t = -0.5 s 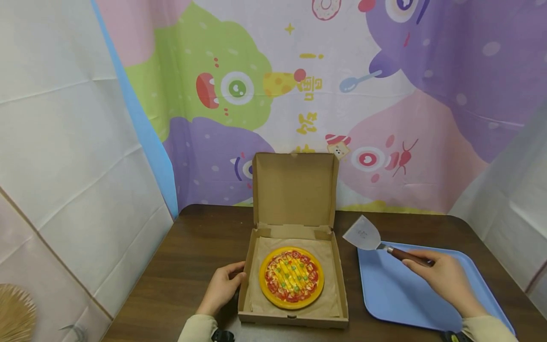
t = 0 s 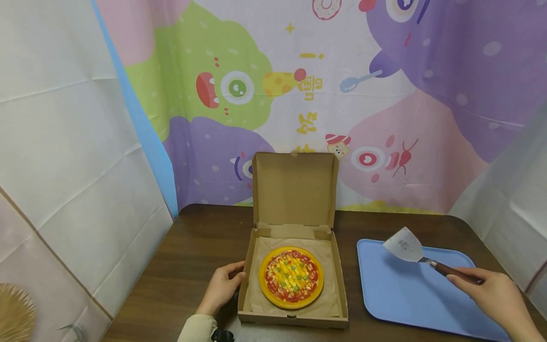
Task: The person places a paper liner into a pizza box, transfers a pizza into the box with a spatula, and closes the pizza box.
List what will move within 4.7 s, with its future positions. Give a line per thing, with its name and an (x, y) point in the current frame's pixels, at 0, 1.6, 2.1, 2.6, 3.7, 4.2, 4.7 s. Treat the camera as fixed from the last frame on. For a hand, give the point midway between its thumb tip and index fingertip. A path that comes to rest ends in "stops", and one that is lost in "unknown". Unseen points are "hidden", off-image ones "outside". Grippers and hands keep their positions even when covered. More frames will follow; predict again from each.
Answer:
metal spatula with wooden handle: (418, 255) hidden hidden (459, 293) stops
left hand: (245, 263) (246, 263) (246, 263) (246, 263) (238, 219) (244, 204) (252, 201)

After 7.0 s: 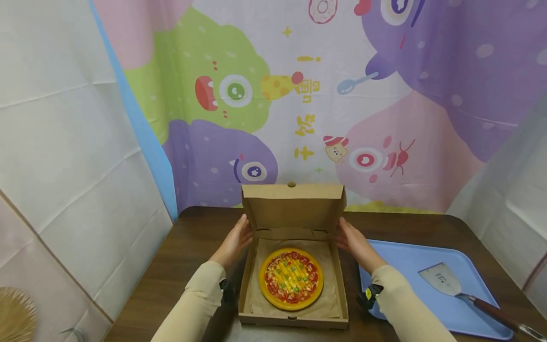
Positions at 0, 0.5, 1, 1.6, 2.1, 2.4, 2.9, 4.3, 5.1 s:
cardboard pizza box: (294, 237) (294, 241) (294, 248) (294, 258) (294, 265) (295, 267) (294, 270) stops
left hand: (246, 214) (245, 221) (246, 226) (247, 236) (246, 242) (245, 246) (245, 254) (250, 273) (249, 280)
right hand: (335, 216) (335, 223) (333, 227) (332, 233) (333, 241) (335, 245) (337, 250) (330, 277) (328, 283)

